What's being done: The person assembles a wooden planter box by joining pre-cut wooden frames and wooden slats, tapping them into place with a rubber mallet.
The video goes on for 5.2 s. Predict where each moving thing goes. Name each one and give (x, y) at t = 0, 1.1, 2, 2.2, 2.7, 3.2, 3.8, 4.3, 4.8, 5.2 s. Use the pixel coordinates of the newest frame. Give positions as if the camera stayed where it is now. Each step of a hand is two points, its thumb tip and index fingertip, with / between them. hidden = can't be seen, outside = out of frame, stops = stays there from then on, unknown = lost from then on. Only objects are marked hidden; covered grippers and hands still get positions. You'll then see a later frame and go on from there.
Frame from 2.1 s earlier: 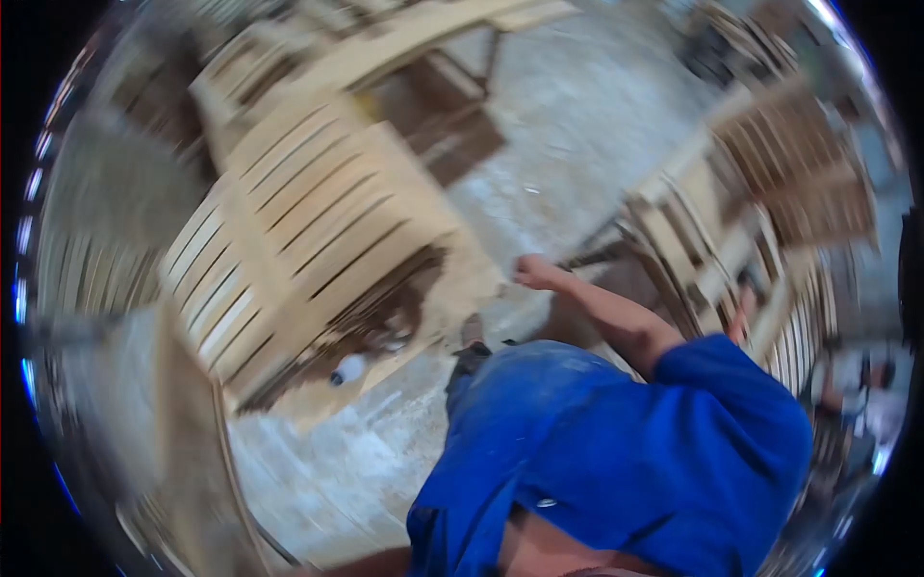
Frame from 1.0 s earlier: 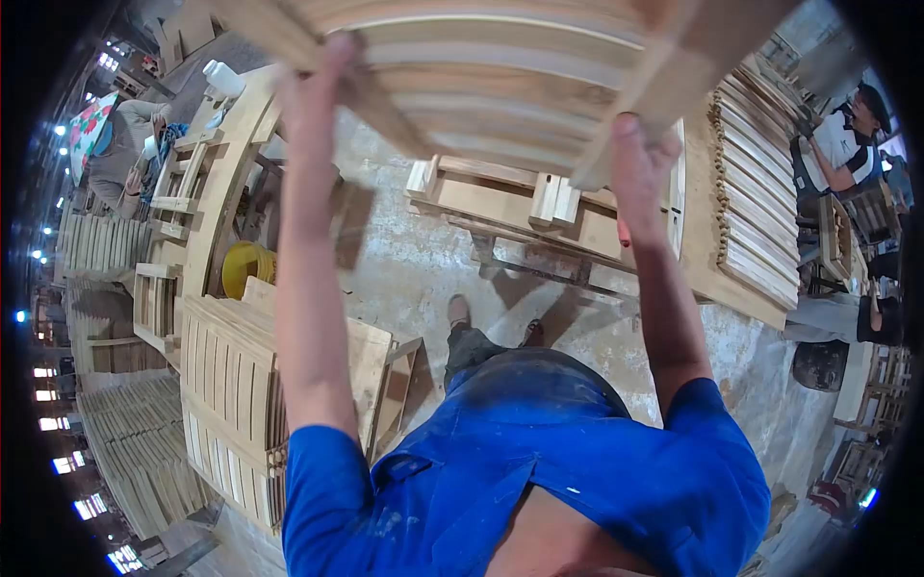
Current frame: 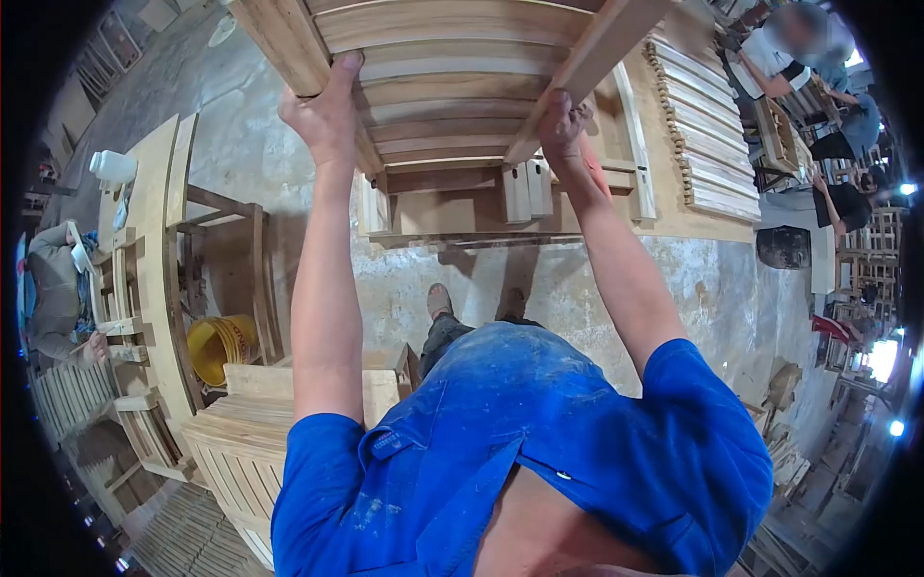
rubber mallet with red handle: (593, 166) hidden (765, 65) (682, 203) (602, 171) stops
curved wooden rail: (722, 206) (722, 206) (722, 206) (722, 206) (722, 206) (731, 219) (707, 248) (583, 102) (243, 219) (288, 104)
curved wooden rail: (722, 215) (722, 215) (722, 215) (722, 215) (722, 215) (732, 229) (721, 288) (779, 258) (774, 247) (668, 179)
left hand: (353, 56)/(334, 56) (345, 66)/(331, 60) (365, 72)/(344, 70) (353, 125)/(314, 102) (518, 253)/(500, 224) (666, 247)/(658, 230) (701, 266)/(689, 264) (606, 166)/(567, 131) (363, 184)/(344, 183) (370, 164)/(359, 161)

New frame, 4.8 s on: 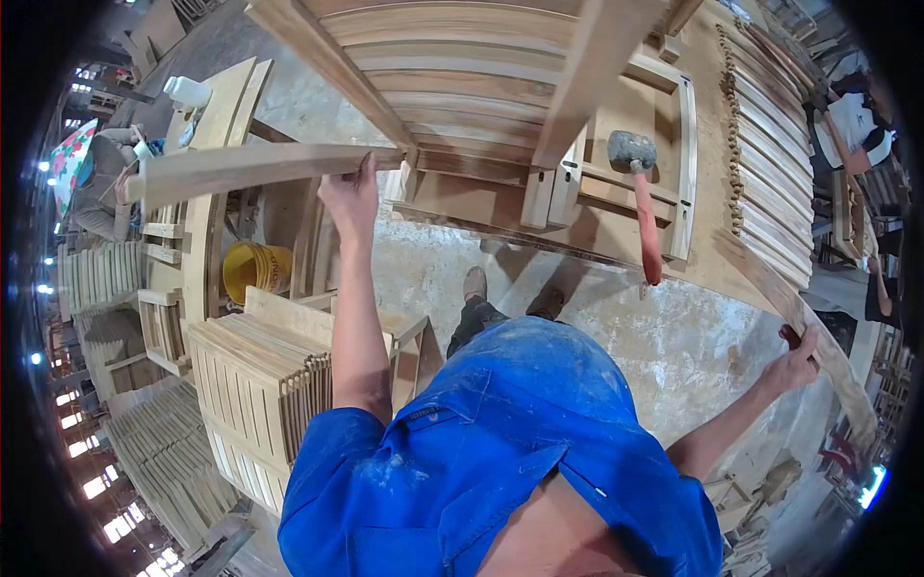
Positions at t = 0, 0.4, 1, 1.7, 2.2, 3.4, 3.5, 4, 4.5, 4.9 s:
rubber mallet with red handle: (642, 195) (642, 195) (642, 195) (647, 189) (734, 219) (744, 149) stops
curved wooden rail: (260, 166) (322, 74) (321, 72) (324, 108) (324, 108) hidden hidden hidden hidden hidden
curved wooden rail: (801, 332) (671, 209) (607, 103) (577, 78) stops
wooden side frame: (631, 159) (631, 159) (631, 159) (631, 159) (645, 138) outside outside outside outside outside
left hand: (373, 155)/(358, 151) (390, 138)/(380, 134) (387, 136)/(383, 131) (556, 238)/(551, 205) (667, 227)/(669, 194) outside outside unknown
right hand: (813, 324)/(806, 320) (628, 184)/(638, 180) (552, 124)/(564, 139) (639, 245)/(656, 235) (726, 273)/(740, 256) unknown

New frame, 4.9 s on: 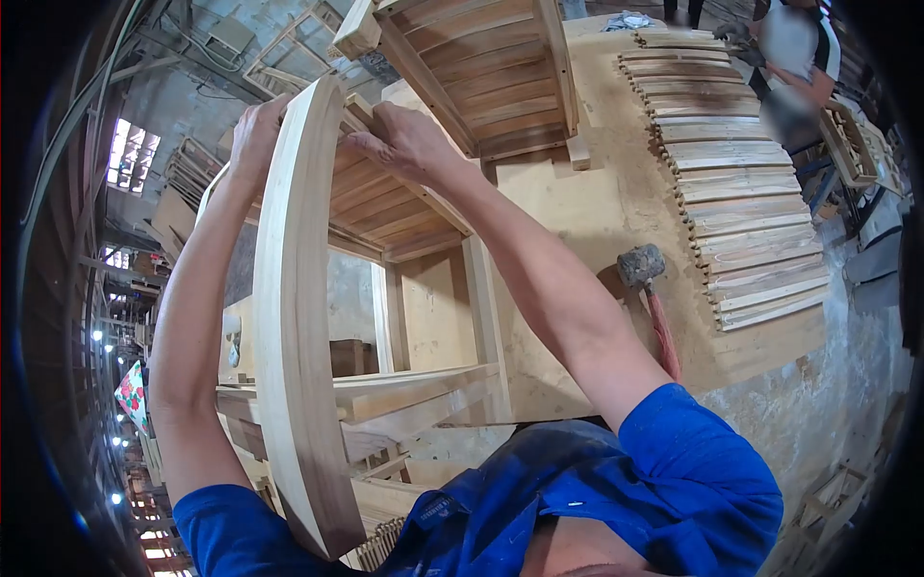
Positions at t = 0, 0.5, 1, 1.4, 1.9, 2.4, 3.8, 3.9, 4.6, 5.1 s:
rubber mallet with red handle: (654, 306) (632, 297) (590, 151) (206, 87) (240, 139) (245, 161) (171, 242) (156, 245) (146, 166) hidden
slatted wooden panel: (383, 415) (383, 415) (383, 415) (383, 415) (383, 415) (383, 415) (383, 415) (383, 415) (383, 415) (365, 347)
wooden side frame: (274, 317) (282, 319) (307, 333) (296, 331) (306, 330) (327, 310) (371, 301) (379, 304) (250, 312) (250, 312)
left hand: (307, 122)/(303, 107) (308, 121)/(300, 107) (298, 117)/(297, 106) (302, 125)/(295, 118) (314, 137)/(299, 124) (110, 249)/(99, 216) (256, 185)/(260, 182) (255, 187)/(261, 183) (251, 362)/(236, 313) (257, 367)/(243, 336)
right hand: (347, 142)/(382, 131) (598, 246)/(614, 224) (602, 175)/(615, 150) (385, 32)/(347, 33) (401, 92)/(381, 64) (361, 114)/(354, 89) (206, 195)/(198, 175) (192, 205)/(194, 176) (202, 165)/(221, 109) unknown

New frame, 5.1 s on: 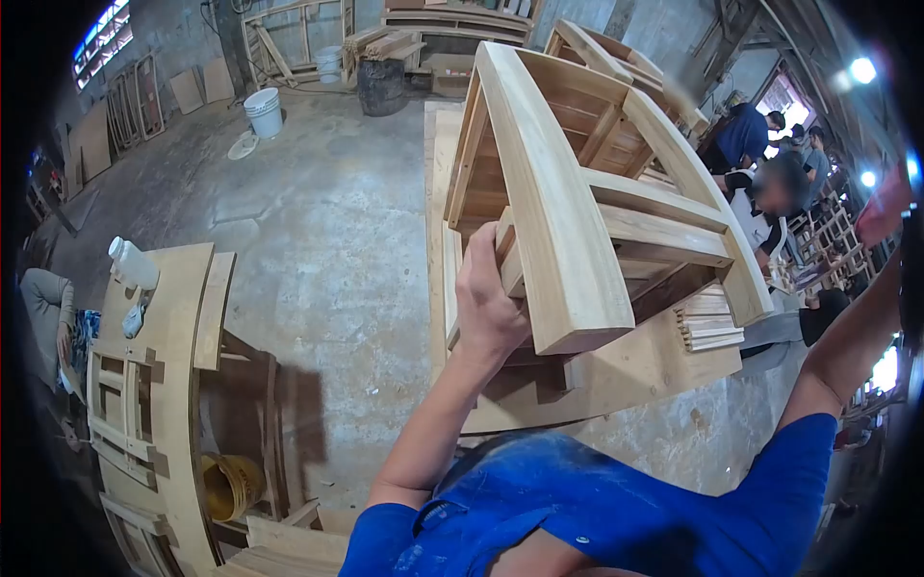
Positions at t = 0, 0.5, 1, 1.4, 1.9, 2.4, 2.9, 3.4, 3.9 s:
rubber mallet with red handle: (884, 195) (891, 228) (777, 235) (779, 206) (779, 173) (776, 145) (658, 378) (622, 281) (616, 318)
slatted wooden panel: (635, 281) (610, 299) (641, 324) (650, 331) (622, 322) (634, 323) (640, 355) (584, 218) (531, 109)
curved wooden rail: (484, 281) (506, 309) (525, 333) (535, 349) (523, 341) (531, 344) (544, 396) (488, 242) (473, 123)
curved wooden rail: (676, 293) (676, 293) (676, 293) (676, 293) (676, 293) (676, 293) (677, 332) (615, 228) (571, 132)
wooden side frame: (614, 188) (614, 188) (614, 188) (614, 188) (614, 188) (614, 188) (660, 248) (588, 111) (545, 49)
wooden frame with attached slatted panel: (484, 180) (484, 180) (484, 180) (484, 180) (484, 180) (484, 180) (588, 191) (554, 81) (511, 174)
left hand: (555, 271)/(508, 226) (549, 271)/(519, 237) (544, 257)/(516, 238) (547, 259)/(522, 237) (535, 272)/(505, 243) (544, 273)/(503, 244) (537, 347)/(488, 338) (484, 171)/(462, 169) (486, 74)/(467, 79)

